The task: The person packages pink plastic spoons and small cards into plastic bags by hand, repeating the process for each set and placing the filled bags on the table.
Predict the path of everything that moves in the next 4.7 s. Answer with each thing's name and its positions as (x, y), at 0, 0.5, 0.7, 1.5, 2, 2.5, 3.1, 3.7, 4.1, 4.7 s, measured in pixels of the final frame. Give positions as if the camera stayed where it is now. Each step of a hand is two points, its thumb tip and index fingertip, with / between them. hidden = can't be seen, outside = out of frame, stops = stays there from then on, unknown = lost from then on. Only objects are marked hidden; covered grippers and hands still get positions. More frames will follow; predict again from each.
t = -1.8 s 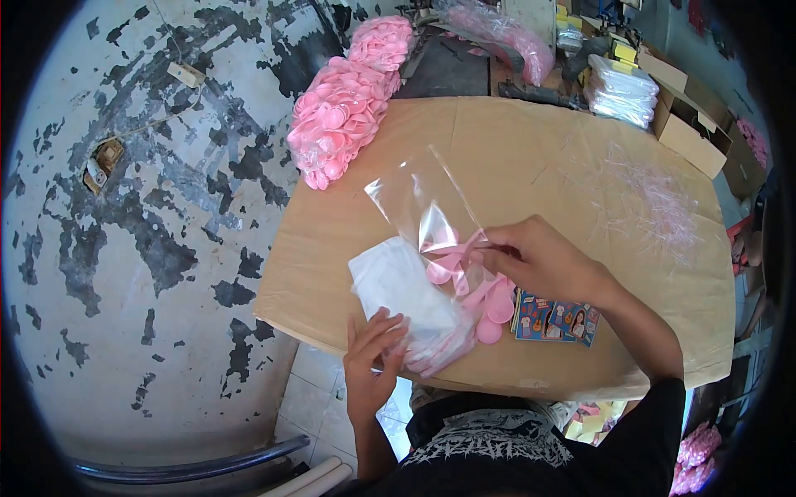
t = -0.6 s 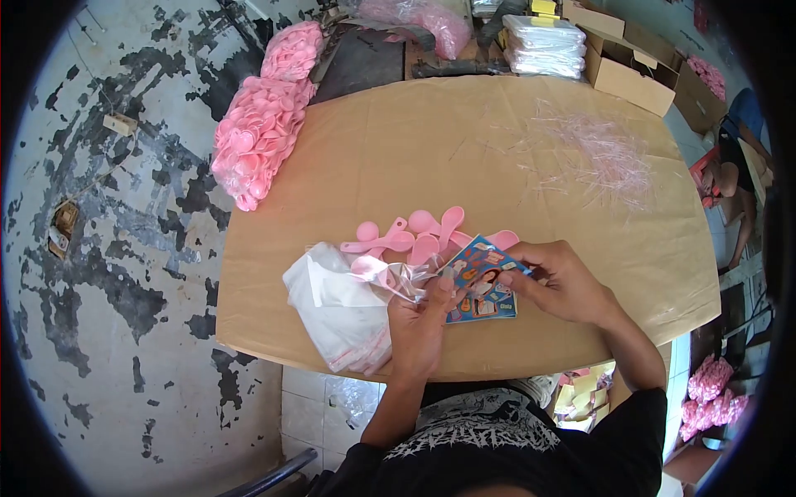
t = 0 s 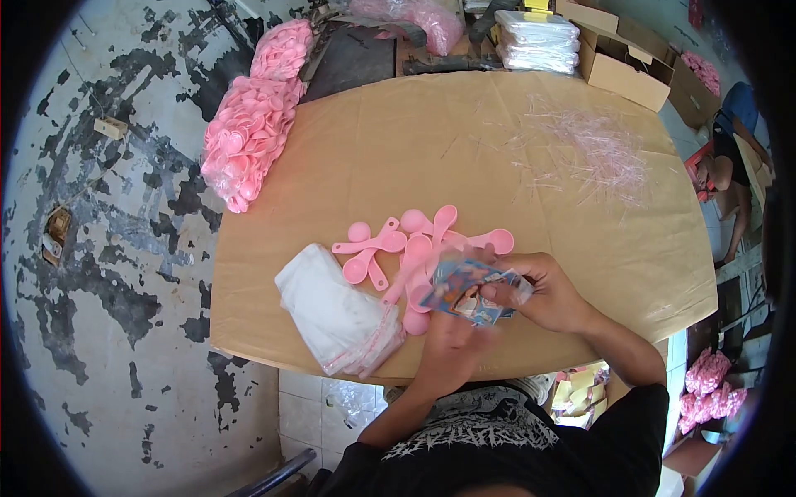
clear plastic bag: (470, 288) (471, 278) (468, 277) (272, 354) (269, 345) (336, 326) (458, 304) (484, 300) (475, 323) (472, 292)
blue picture card with yellow back: (466, 288) (455, 286) (457, 282) (256, 357) (251, 353) (315, 334) (454, 335) (489, 330) (471, 356) (473, 324)
pink plastic spoon: (371, 245) (371, 245) (371, 245) (367, 245) (394, 225) (386, 299) (433, 293) (475, 286) (473, 312) (467, 286)
left hand: (485, 313)/(480, 280) (474, 306)/(484, 286) (483, 314)/(485, 287) (292, 356)/(258, 322) (268, 344)/(249, 321) (319, 330)/(319, 292) (473, 303)/(441, 250) (452, 263)/(452, 228) (468, 285)/(469, 250) (434, 254)/(455, 231)
right hand: (488, 295)/(471, 282) (476, 286)/(469, 282) (478, 286)/(472, 279) (384, 259)/(384, 247) (357, 250)/(366, 248) (383, 332)/(366, 298) (480, 267)/(488, 256) (494, 232)/(483, 210) (488, 259)/(488, 245) (584, 168)/(574, 166)

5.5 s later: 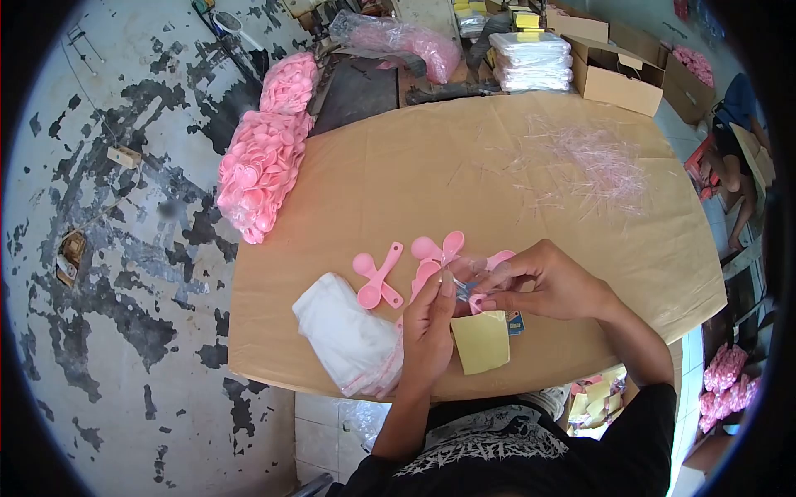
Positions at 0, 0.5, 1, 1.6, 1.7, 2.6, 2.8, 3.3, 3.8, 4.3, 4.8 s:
blue picture card with yellow back: (481, 342) (484, 324) (479, 335) (477, 338) (479, 339) hidden hidden hidden hidden hidden hidden
pink plastic spoon: (478, 308) (480, 292) (482, 296) (486, 301) (487, 301) hidden hidden hidden hidden hidden hidden
clear plastic bag: hidden hidden hidden hidden hidden (350, 334) (348, 335) (336, 273) (375, 299) (319, 282) (334, 298)
blue picture card with yellow back: (507, 317) (507, 317) (507, 317) (507, 317) (507, 317) (507, 317) (507, 317) (507, 317) (478, 307) (456, 266) (439, 278)
left hand: (445, 280)/(466, 261) (464, 294)/(473, 274) (445, 303)/(463, 290) (445, 308)/(466, 307) (453, 307)/(460, 308) (367, 373)/(358, 354) (371, 374)/(363, 357) (383, 381)/(362, 343) (424, 297)/(408, 273) (358, 286)/(355, 277) (369, 289)/(365, 282)
right hand: (490, 306)/(474, 294) (495, 284)/(481, 273) (523, 295)/(507, 300) (529, 304)/(512, 312) (530, 301)/(512, 309) (441, 337)/(441, 318) (384, 333)/(394, 320) (412, 319)/(407, 326) (495, 301)/(496, 283) (473, 273)/(463, 273) (453, 294)/(444, 288)

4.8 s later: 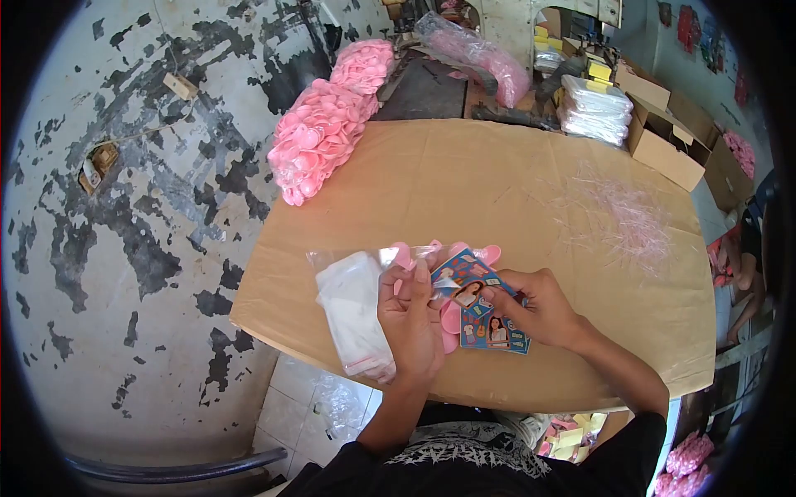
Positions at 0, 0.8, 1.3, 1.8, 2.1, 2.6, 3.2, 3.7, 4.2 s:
clear plastic bag: (379, 271) (479, 295) (419, 321) (352, 316) (363, 307) (534, 250) (525, 283) (511, 335) (513, 333)
blue picture card with yellow back: (470, 283) (467, 303) (419, 323) (344, 323) (350, 313) (479, 250) (519, 320) (490, 368) (491, 370)
pink plastic spoon: (419, 257) (419, 257) (419, 257) (415, 267) (477, 275) (508, 255) (520, 286) (505, 332) (504, 336)
left hand: (416, 271)/(412, 265) (465, 282)/(463, 245) (436, 325)/(422, 298) (336, 313)/(327, 286) (341, 307)/(332, 280) (405, 295)/(425, 259) (523, 323)/(525, 283) (491, 297)/(503, 284) (497, 308)/(506, 288)
right hand: (487, 298)/(480, 290) (492, 305)/(485, 298) (446, 317)/(437, 305) (450, 263)/(439, 258) (495, 273)/(486, 272) (544, 249)/(549, 231) (561, 226)/(555, 206) (516, 285)/(513, 269) (533, 278)/(539, 271)

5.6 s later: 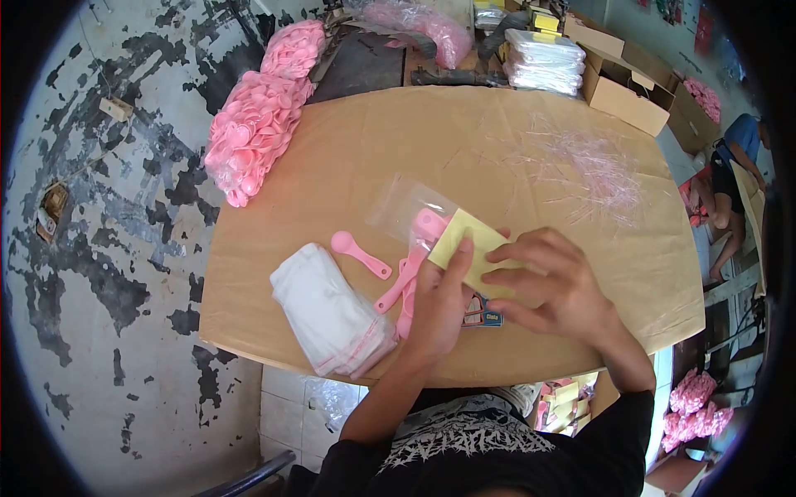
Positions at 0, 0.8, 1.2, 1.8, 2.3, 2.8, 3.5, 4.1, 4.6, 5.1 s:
clear plastic bag: (445, 236) (516, 306) (507, 305) (512, 308) (492, 302) (475, 323) (471, 328) (473, 315) (618, 377) hidden
blue picture card with yellow back: (476, 255) (504, 346) (499, 343) (501, 346) (490, 325) (475, 338) (470, 338) (470, 326) (615, 384) hidden
pink plastic spoon: (433, 227) (515, 298) (509, 296) (512, 300) (493, 290) (476, 303) (472, 300) (474, 295) hidden hidden
left hand: (469, 237)/(488, 227) (518, 330)/(527, 329) (514, 328)/(520, 311) (509, 332)/(514, 299) (494, 311)/(501, 280) (455, 281)/(472, 263) (446, 307)/(470, 297) (465, 313)/(456, 298) (293, 352)/(294, 343) (298, 306)/(276, 281)
right hand: (502, 296)/(500, 268) (599, 202)/(591, 195) (583, 198)/(580, 170) (562, 243)/(566, 233) (541, 263)/(530, 239) (486, 306)/(472, 293) (509, 306)/(493, 308) (495, 310)/(481, 280) (626, 369)/(629, 339) (568, 389)/(578, 387)

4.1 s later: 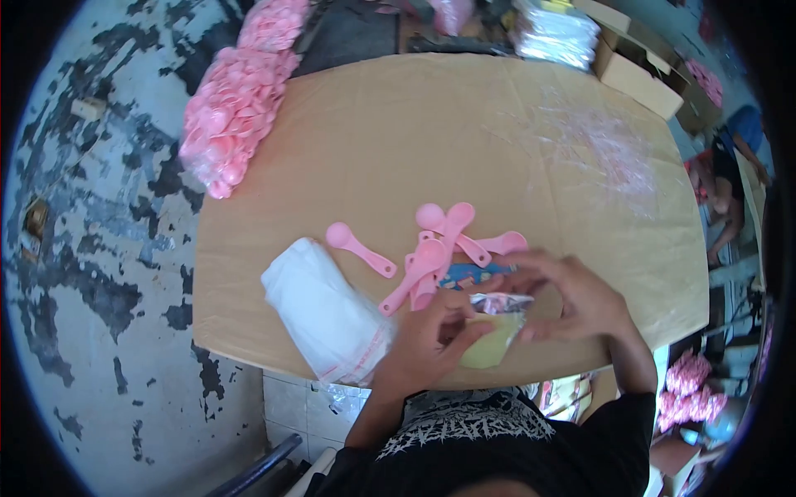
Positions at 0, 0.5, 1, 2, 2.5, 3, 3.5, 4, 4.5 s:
clear plastic bag: (494, 327) (629, 376) hidden hidden hidden hidden hidden hidden hidden
blue picture card with yellow back: (490, 339) (626, 383) hidden hidden hidden hidden hidden hidden hidden
clear plastic bag: hidden (331, 311) (331, 311) (331, 312) (333, 323) (318, 310) (365, 222) (380, 282) (347, 271)
blue picture card with yellow back: (473, 277) (473, 277) (473, 277) (473, 277) (473, 277) (473, 277) (473, 277) (483, 304) (449, 244)
left hand: (483, 323)/(474, 306) (296, 380)/(296, 371) (295, 314)/(267, 289) (296, 306)/(278, 283) (287, 297)/(278, 292) (269, 299)/(244, 289) (345, 347)/(343, 331) (381, 285)/(359, 243) (352, 265)/(345, 242)
right hand: (519, 323)/(504, 290) (637, 370)/(641, 339) (571, 370)/(581, 368) (580, 384)/(584, 383) (716, 306)/(714, 290) (323, 291)/(331, 282) (368, 197)/(361, 198) (493, 294)/(489, 271) (474, 248)/(466, 248)

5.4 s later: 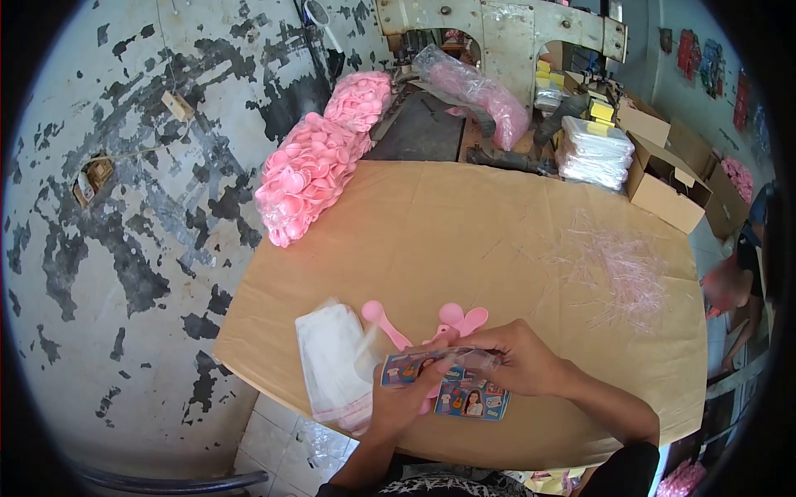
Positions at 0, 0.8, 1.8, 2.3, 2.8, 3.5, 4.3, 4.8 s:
clear plastic bag: (429, 363) (370, 383) (371, 373) (365, 355) (427, 378) (527, 341) (492, 389) (474, 409)
blue picture card with yellow back: (420, 367) (371, 383) (356, 374) (346, 356) (383, 368) (488, 332) (484, 409) (453, 433)
pink plastic spoon: (468, 326) (465, 330) (508, 329) (498, 316) (479, 381) (531, 344) (479, 390) (463, 385)
left hand: (443, 363)/(436, 331) (416, 400)/(391, 349) (407, 375)/(375, 335) (357, 356)/(350, 320) (414, 380)/(407, 333) (486, 387)/(424, 316) (465, 362)/(484, 345) (468, 378)/(475, 353)
right hand: (466, 362)/(443, 343) (483, 337)/(466, 314) (483, 343)/(477, 288) (506, 329)/(482, 296) (482, 393)/(473, 378) (554, 325)/(556, 319) (495, 355)/(492, 328) (497, 369)/(501, 357)

